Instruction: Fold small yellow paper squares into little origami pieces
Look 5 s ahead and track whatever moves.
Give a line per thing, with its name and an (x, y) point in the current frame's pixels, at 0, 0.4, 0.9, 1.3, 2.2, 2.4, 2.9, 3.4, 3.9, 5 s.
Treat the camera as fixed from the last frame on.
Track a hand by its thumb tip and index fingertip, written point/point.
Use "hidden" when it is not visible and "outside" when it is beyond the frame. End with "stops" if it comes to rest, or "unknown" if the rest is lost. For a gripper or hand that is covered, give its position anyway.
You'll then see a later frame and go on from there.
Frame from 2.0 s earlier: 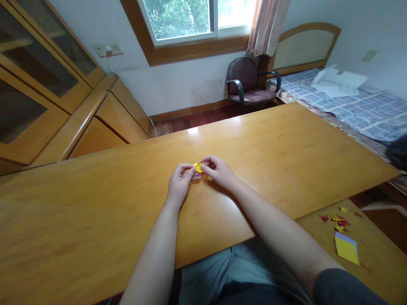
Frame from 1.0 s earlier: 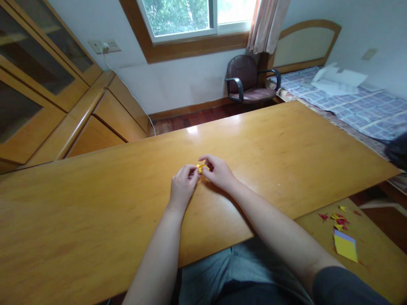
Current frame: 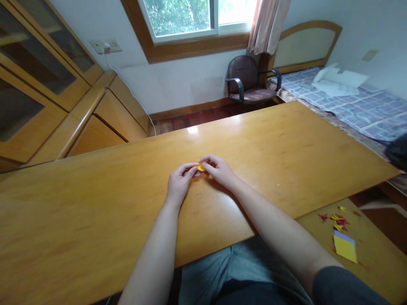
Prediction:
left hand: (197, 168)/(198, 165) (198, 169)/(196, 167) (197, 169)/(195, 167) (197, 169)/(192, 164) (192, 168)/(191, 166) (193, 168)/(192, 168) (197, 170)/(194, 168) (194, 170)/(193, 169) (199, 175)/(196, 175) (203, 175)/(200, 172)
right hand: (202, 165)/(200, 165) (198, 167)/(199, 166) (199, 168)/(198, 159) (198, 168)/(199, 163) (201, 167)/(198, 168) (201, 167)/(199, 165) (201, 168)/(200, 166) (202, 169)/(200, 168) (205, 173)/(203, 170) (204, 172)/(204, 170)

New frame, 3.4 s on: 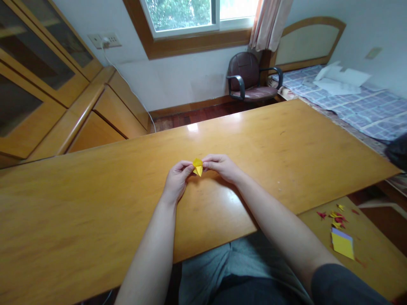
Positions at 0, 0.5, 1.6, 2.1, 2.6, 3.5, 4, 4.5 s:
left hand: (194, 167)/(193, 166) (199, 172)/(196, 172) (203, 172)/(200, 169) (202, 170)/(200, 170) (199, 167)/(197, 167) (201, 169)/(201, 164) (201, 168)/(199, 166) (198, 165)/(196, 164)

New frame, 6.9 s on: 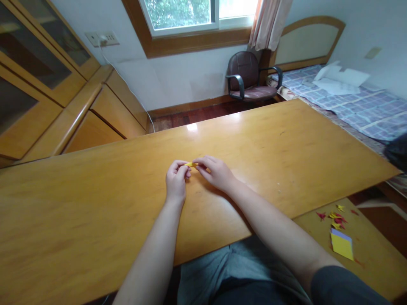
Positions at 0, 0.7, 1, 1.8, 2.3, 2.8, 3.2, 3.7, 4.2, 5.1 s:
small yellow folded origami paper: (191, 165) (197, 161) (196, 164) (197, 169) (196, 170) (200, 167) (203, 169) (205, 172) (203, 170) (197, 167)
left hand: (188, 166)/(188, 165) (195, 166)/(193, 162) (195, 165)/(195, 162) (194, 164)/(192, 166) (193, 164)/(192, 167) (189, 163)/(191, 160) (199, 170)/(199, 167) (203, 175)/(201, 172) (199, 173)/(198, 172) (195, 169)/(194, 167)
right hand: (199, 167)/(193, 165) (201, 164)/(200, 157) (200, 166)/(198, 159) (199, 171)/(198, 164) (199, 173)/(197, 166) (203, 166)/(199, 164) (203, 165)/(203, 164) (204, 167)/(205, 165) (201, 162)/(205, 161) (200, 167)/(199, 168)

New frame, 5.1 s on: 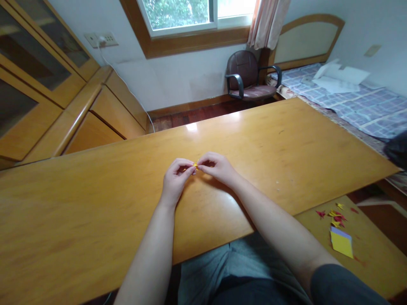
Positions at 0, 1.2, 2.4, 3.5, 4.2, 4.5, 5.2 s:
left hand: (194, 169)/(193, 167) (197, 170)/(196, 168) (195, 168)/(195, 169) (196, 167)/(194, 164) (195, 168)/(194, 166) (191, 165)/(188, 159) (193, 166)/(191, 163)
right hand: (198, 167)/(198, 168) (200, 167)/(198, 170) (200, 168)/(198, 171) (199, 165)/(199, 164) (199, 166)/(200, 156) (200, 167)/(201, 157) (195, 169)/(198, 169)

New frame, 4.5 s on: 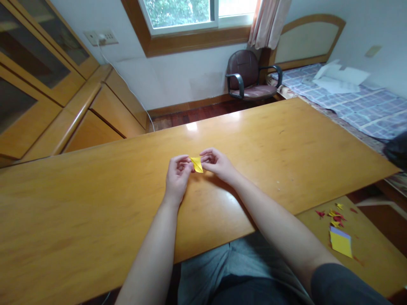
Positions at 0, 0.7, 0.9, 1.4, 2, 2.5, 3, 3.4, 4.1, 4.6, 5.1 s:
left hand: (192, 165)/(189, 158) (194, 165)/(191, 162) (195, 166)/(193, 159) (196, 166)/(194, 162) (199, 167)/(195, 162) stops
right hand: (200, 166)/(201, 156) (195, 168)/(199, 168) (199, 164)/(200, 167) (198, 167)/(199, 163) (200, 165)/(199, 164) (200, 164)/(202, 164) (200, 165)/(199, 164) (205, 156)/(207, 158) (200, 161)/(202, 165) (201, 159)/(204, 162) (204, 154)/(207, 159)

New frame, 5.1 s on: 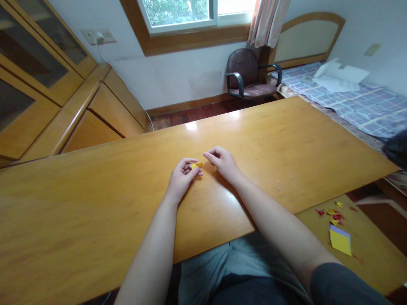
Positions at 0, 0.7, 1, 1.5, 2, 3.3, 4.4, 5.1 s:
left hand: (201, 168)/(196, 163) (198, 166)/(191, 160) (199, 167)/(193, 161) (198, 165)/(194, 165) (201, 167)/(195, 165) (195, 162)/(190, 161) stops
right hand: (204, 154)/(207, 158) (199, 164)/(199, 162) (199, 164)/(199, 163) (198, 163)/(199, 165) (198, 163)/(199, 165) (200, 159)/(201, 161) (198, 163)/(200, 168) (197, 166)/(199, 170)

